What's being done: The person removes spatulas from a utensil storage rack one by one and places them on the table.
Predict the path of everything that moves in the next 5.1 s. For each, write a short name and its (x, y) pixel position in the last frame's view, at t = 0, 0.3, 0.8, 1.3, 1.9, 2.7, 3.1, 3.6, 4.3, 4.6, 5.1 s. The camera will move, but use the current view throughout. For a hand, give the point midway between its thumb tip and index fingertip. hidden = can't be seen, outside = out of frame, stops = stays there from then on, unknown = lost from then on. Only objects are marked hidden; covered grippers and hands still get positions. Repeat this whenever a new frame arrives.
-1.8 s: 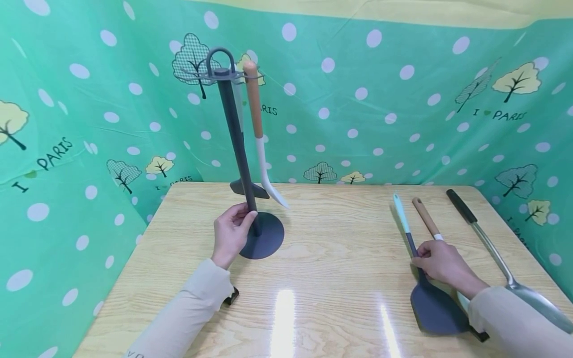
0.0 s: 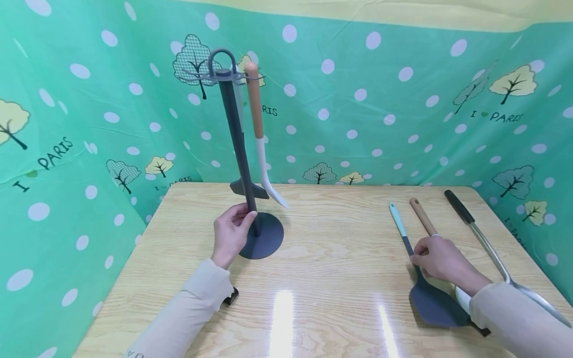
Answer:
dark spatula with mint handle: (419, 274) (401, 241) stops
right hand: (413, 263) (411, 257) (400, 247) (381, 237) (354, 230) (327, 221) (313, 211) (295, 197) (266, 176) (261, 168) (254, 168)

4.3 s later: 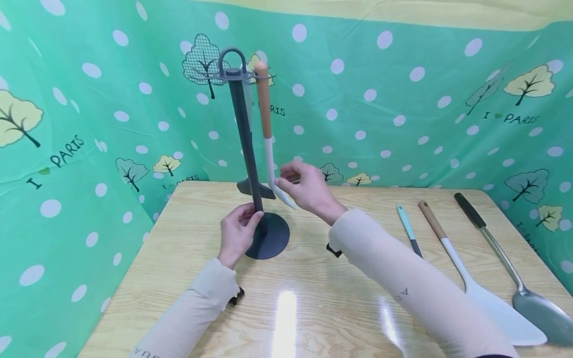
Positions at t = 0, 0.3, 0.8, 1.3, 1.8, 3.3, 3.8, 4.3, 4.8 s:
white spatula with wooden handle: (269, 147) (268, 147) (268, 148) (268, 151) (270, 156) (278, 162) (284, 161) (299, 161) (317, 162)
right hand: (273, 176) (268, 168) (262, 168) (262, 173) (262, 180) (271, 188) (276, 187) (291, 186) (308, 186)

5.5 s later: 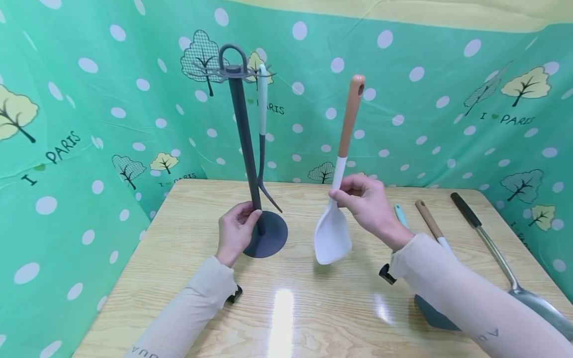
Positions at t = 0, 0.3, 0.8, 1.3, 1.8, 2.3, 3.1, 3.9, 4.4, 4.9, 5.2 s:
white spatula with wooden handle: (339, 170) (350, 177) (364, 188) (374, 199) (379, 208) (385, 220) (383, 231) (380, 235) (377, 235) (375, 237) (375, 239)
right hand: (329, 191) (340, 197) (353, 208) (365, 217) (373, 225) (380, 235) (379, 245) (378, 248) (376, 248) (374, 251) (375, 254)

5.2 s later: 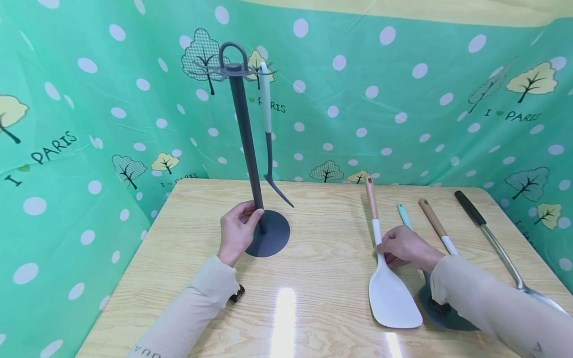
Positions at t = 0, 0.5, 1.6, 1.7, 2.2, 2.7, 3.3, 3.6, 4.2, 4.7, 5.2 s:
white spatula with wooden handle: (378, 239) (379, 242) (378, 244) (378, 244) (374, 227) stops
right hand: (378, 254) (378, 256) (379, 257) (380, 256) (382, 241) (376, 218) (339, 205) (327, 203) (303, 194) (281, 184) (275, 178)

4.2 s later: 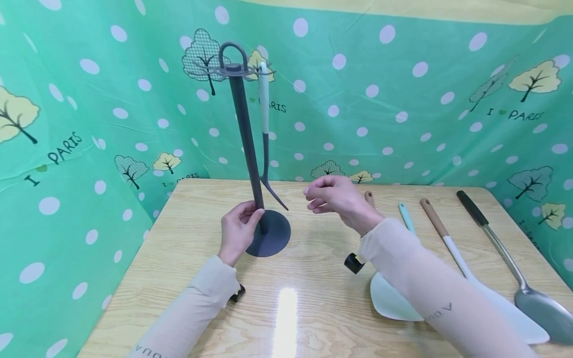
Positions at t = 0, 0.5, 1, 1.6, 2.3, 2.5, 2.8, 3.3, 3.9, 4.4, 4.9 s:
dark spatula with mint handle: (266, 144) (266, 144) (266, 144) (269, 143) (265, 146) (267, 147) (268, 149) (270, 155) (268, 158) (281, 152) (308, 156)
right hand: (303, 193) (282, 184) (275, 177) (265, 157) (258, 160) (259, 162) (260, 165) (262, 171) (259, 174) (271, 170) (299, 174)

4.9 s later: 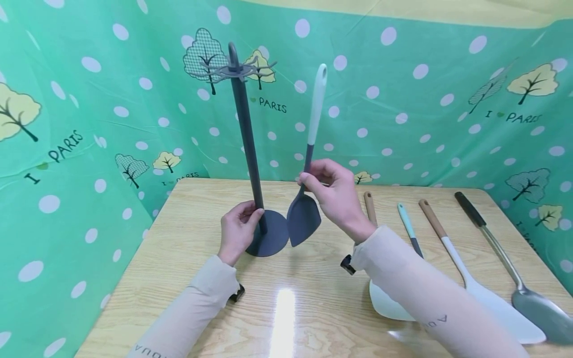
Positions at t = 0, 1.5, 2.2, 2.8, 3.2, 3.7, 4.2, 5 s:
dark spatula with mint handle: (309, 156) (337, 196) (338, 214) (334, 224) (333, 227) (330, 231) (330, 236) (333, 240)
right hand: (299, 174) (331, 208) (334, 221) (331, 231) (330, 234) (327, 238) (328, 242) (330, 245)

